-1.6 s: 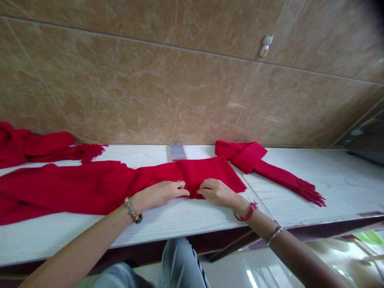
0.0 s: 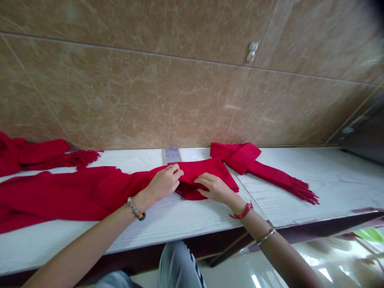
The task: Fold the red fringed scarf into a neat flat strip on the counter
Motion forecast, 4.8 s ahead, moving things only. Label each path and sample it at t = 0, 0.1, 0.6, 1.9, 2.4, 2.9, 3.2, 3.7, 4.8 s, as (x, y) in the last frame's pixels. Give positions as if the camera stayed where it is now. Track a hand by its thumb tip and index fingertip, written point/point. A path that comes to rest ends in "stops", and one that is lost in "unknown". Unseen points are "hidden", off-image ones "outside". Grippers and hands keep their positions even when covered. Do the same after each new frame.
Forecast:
red fringed scarf: (136, 182) (135, 182) (124, 181) (132, 181) (134, 182) (137, 185) (136, 185) (136, 187) (139, 188)
left hand: (176, 180)/(181, 179) (176, 183)/(182, 178) (172, 172)/(179, 174) (160, 193)/(177, 194) (167, 201)/(175, 199) (184, 194)/(188, 195) (183, 194)/(185, 197) (190, 204)/(192, 204) (189, 203)/(197, 195)
right hand: (199, 186)/(195, 185) (200, 186)/(196, 186) (218, 180)/(211, 177) (234, 187)/(221, 181) (230, 188)/(218, 182) (210, 189)/(207, 191) (210, 191)/(208, 194) (212, 198)/(208, 199) (187, 164)/(185, 165)

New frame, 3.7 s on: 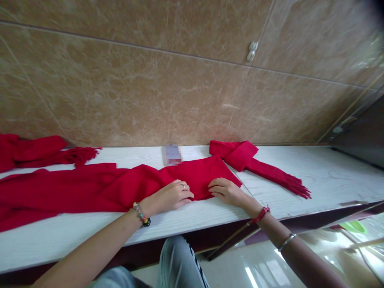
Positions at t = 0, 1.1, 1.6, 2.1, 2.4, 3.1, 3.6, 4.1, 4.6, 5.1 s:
left hand: (192, 200)/(193, 199) (190, 199)/(198, 191) (189, 198)/(191, 181) unknown
right hand: (213, 193)/(209, 194) (187, 161)/(185, 163) (203, 174)/(199, 164) (210, 167)/(208, 160) (204, 180)/(199, 168) (198, 184)/(194, 173) (199, 182)/(193, 172) (201, 185)/(195, 174) (199, 184)/(194, 172) (210, 179)/(207, 171)

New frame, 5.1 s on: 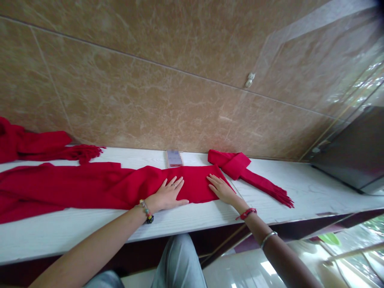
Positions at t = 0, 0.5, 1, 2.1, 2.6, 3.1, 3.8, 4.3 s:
red fringed scarf: (142, 184) (141, 184) (153, 189) (143, 184) (135, 184) (143, 185) stops
left hand: (189, 201)/(185, 181) (184, 195)/(185, 182) (147, 205)/(155, 180) (100, 189)/(103, 166) unknown
right hand: (209, 185)/(206, 177) (201, 191)/(196, 181) (181, 206)/(171, 196) (182, 194)/(173, 186) (175, 196)/(171, 196) (174, 189)/(171, 190) (156, 193)/(158, 195) (158, 192)/(156, 190)

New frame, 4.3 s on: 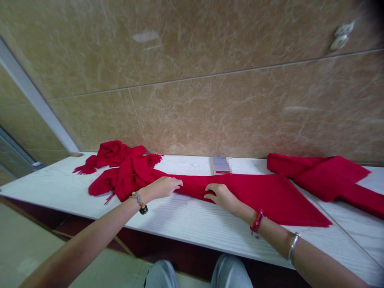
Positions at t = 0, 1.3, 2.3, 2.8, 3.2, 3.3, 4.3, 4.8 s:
red fringed scarf: (190, 186) (189, 174) (186, 188) (184, 187) (186, 183) (187, 179) (191, 194) (195, 200)
left hand: (178, 188)/(180, 189) (162, 155)/(165, 156) (142, 189)/(154, 182) (139, 179)/(145, 173) (156, 175)/(162, 175) (155, 174)/(162, 172) (195, 177)/(195, 177) (202, 181)/(206, 184)
right hand: (205, 196)/(203, 194) (210, 190)/(202, 180) (212, 206)/(196, 197) (211, 203)/(195, 197) (211, 195)/(200, 187) (213, 193)/(202, 185) (219, 204)/(211, 194) (219, 202)/(211, 193)

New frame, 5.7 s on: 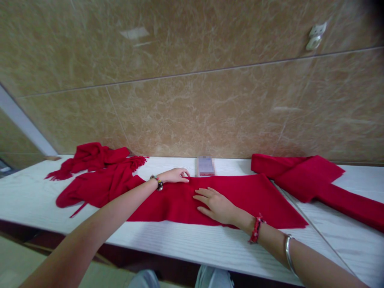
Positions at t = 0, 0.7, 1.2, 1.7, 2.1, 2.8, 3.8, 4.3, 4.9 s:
red fringed scarf: (175, 201) (175, 200) (178, 206) (175, 214) (167, 189) (162, 188) (168, 195) (170, 188) (164, 198)
left hand: (187, 178)/(188, 178) (187, 181)/(192, 176) (189, 178)/(192, 175) (189, 201)/(192, 187) (195, 207)/(196, 190) (184, 204)/(189, 196) (148, 194)/(163, 191) (150, 169)/(157, 171) (128, 203)/(140, 198)
right hand: (198, 208)/(192, 198) (198, 208)/(192, 198) (198, 209)/(192, 198) (213, 193)/(215, 179) (213, 194)/(217, 179) (223, 200)/(219, 187) (185, 231)/(179, 204) (194, 198)/(188, 191) (187, 223)/(179, 215)

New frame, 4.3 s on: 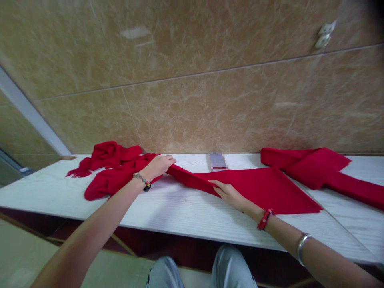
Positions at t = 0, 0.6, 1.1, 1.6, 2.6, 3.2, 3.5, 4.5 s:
red fringed scarf: (189, 179) (185, 188) (185, 190) (180, 191) (181, 193) (180, 191) (182, 192) (183, 175)
left hand: (169, 163)/(175, 165) (152, 194)/(161, 189) (173, 183)/(174, 175) (135, 180)/(138, 174) (165, 187)/(172, 179) (181, 177)/(183, 175) (184, 178)/(186, 174) (171, 169)/(177, 167)
right hand: (213, 187)/(206, 182) (209, 209)/(200, 203) (207, 206)/(199, 200) (207, 204)/(200, 200) (208, 204)/(200, 199) (208, 206)/(199, 198) (205, 214)/(194, 202) (200, 181)/(196, 172)

